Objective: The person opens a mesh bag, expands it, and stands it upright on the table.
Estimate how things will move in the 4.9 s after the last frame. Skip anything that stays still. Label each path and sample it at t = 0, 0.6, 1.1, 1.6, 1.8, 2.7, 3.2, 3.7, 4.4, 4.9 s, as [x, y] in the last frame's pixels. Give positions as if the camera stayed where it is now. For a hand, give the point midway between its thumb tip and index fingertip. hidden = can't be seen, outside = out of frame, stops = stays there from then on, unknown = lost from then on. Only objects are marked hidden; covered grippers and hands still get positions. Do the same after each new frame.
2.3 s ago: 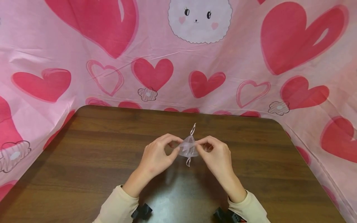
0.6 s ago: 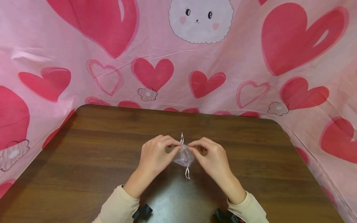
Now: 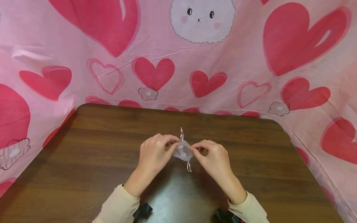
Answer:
left hand: [178, 143] [176, 145] [175, 141] [177, 145] [176, 147] [180, 146] [177, 148] [175, 143] [181, 150] [178, 146]

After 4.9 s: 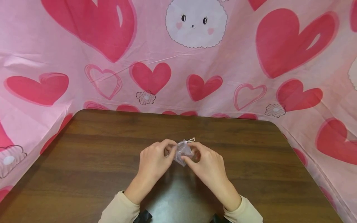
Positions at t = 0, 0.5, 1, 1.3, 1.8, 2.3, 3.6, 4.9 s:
right hand: [186, 153] [194, 149] [190, 152] [188, 153] [190, 149] [190, 149] [187, 157] [188, 151]

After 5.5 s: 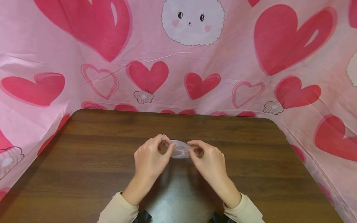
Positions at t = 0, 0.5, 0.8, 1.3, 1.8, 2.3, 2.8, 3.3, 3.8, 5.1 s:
translucent white mesh drawstring bag: [180, 150] [183, 154] [181, 154] [180, 151] [179, 147] [182, 146] [186, 144] [183, 147] [178, 158] [177, 162]
left hand: [171, 146] [177, 151] [174, 151] [170, 148] [167, 143] [169, 144] [171, 146] [167, 146] [167, 143] [174, 154]
right hand: [189, 149] [190, 148] [186, 150] [187, 150] [197, 141] [197, 141] [199, 141] [194, 147] [188, 158] [183, 155]

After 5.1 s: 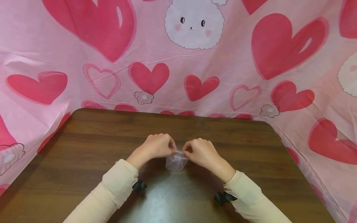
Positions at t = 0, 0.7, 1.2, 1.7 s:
translucent white mesh drawstring bag: [177, 161] [177, 165] [179, 167] [177, 171]

